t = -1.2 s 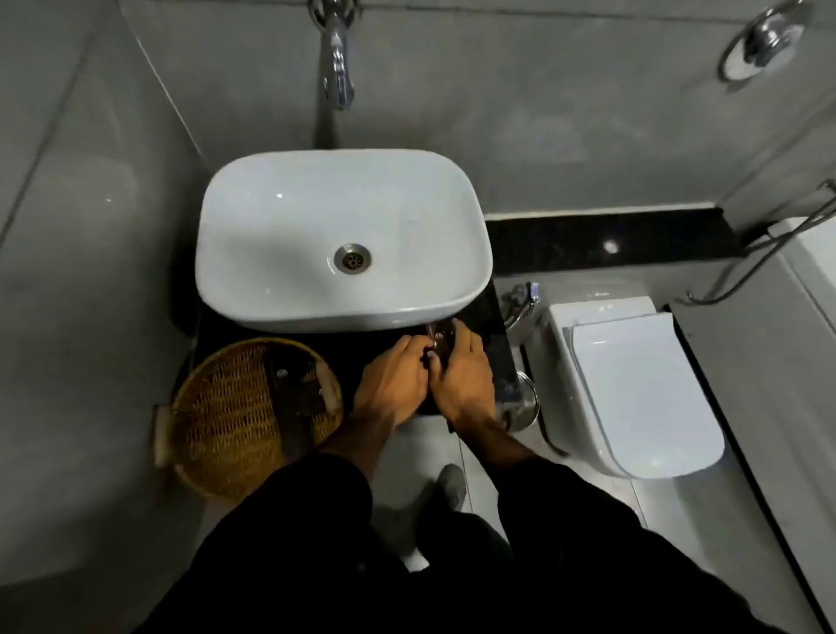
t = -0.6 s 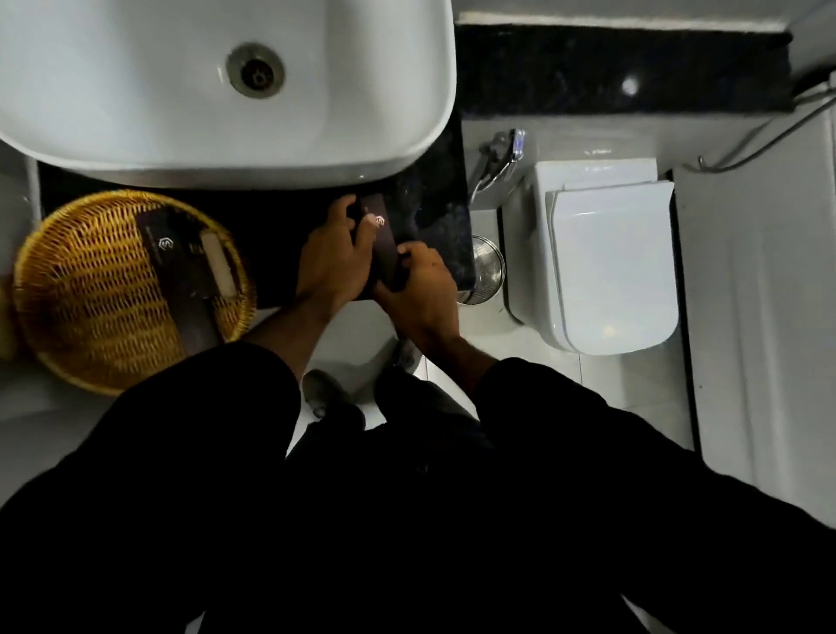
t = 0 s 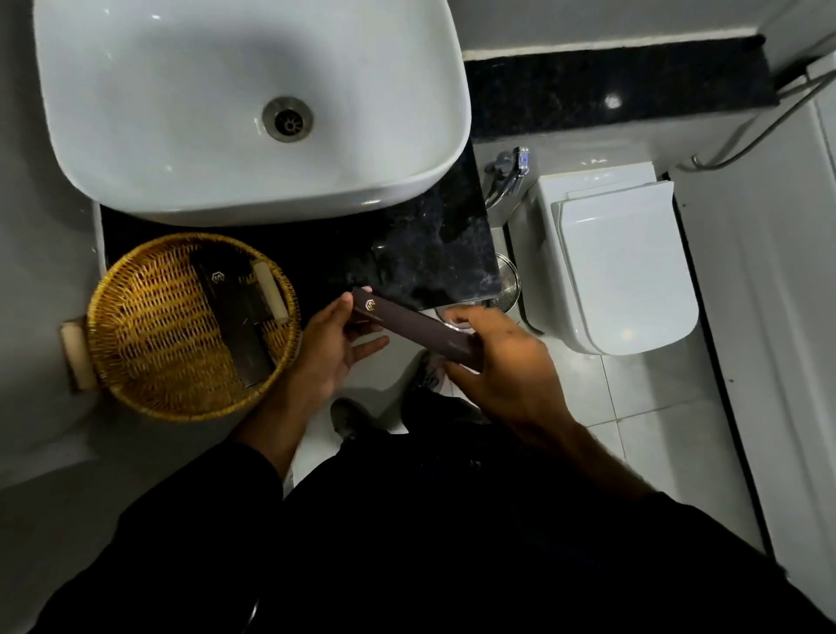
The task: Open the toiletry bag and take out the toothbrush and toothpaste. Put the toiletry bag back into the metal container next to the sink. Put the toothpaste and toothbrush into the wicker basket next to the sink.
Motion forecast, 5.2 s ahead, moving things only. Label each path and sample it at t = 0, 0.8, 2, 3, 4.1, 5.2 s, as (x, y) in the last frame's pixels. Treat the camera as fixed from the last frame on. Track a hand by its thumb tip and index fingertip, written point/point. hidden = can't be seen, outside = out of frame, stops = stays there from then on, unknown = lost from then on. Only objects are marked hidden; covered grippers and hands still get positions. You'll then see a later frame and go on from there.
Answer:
long dark brown toiletry box: (418, 328) (414, 299) (458, 309) (493, 337) (556, 262) hidden
white toothbrush: hidden hidden hidden (449, 294) (467, 334) (284, 461)
small toothpaste tube with red cap: hidden hidden hidden hidden (439, 311) (163, 410)
left hand: (349, 297)/(371, 295) (373, 294)/(406, 300) (405, 282)/(439, 296) (458, 275)/(471, 292) (439, 269)/(435, 290) (159, 379)/(110, 369)
right hand: (439, 362)/(444, 314) (381, 351)/(415, 280) (448, 359)/(491, 275) (502, 419)/(516, 363) (523, 290)/(514, 301) (264, 442)/(240, 457)

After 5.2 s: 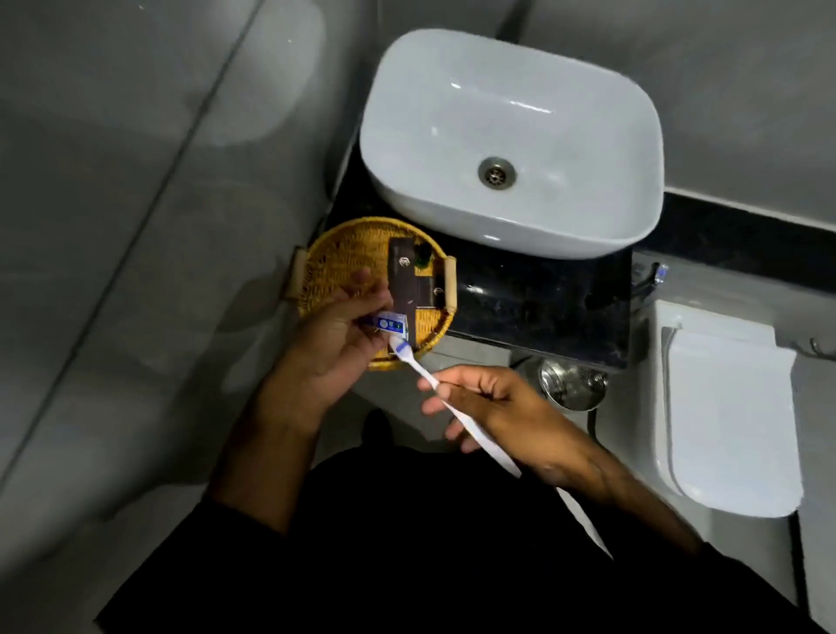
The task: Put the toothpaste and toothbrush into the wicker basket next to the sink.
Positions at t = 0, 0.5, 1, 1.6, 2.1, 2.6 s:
white toothbrush: (452, 405) (408, 329) (377, 300) (373, 296) stops
small toothpaste tube with red cap: (384, 323) (377, 300) (348, 299) (356, 281) stops
left hand: (389, 300)/(375, 274) (378, 287)/(373, 268) (361, 268)/(355, 275) (357, 284)/(352, 274) stops
right hand: (440, 383)/(420, 385) (407, 326)/(402, 318) (375, 293)/(380, 288) (375, 292)/(377, 286) (371, 290)/(385, 280) (379, 290)/(382, 283)

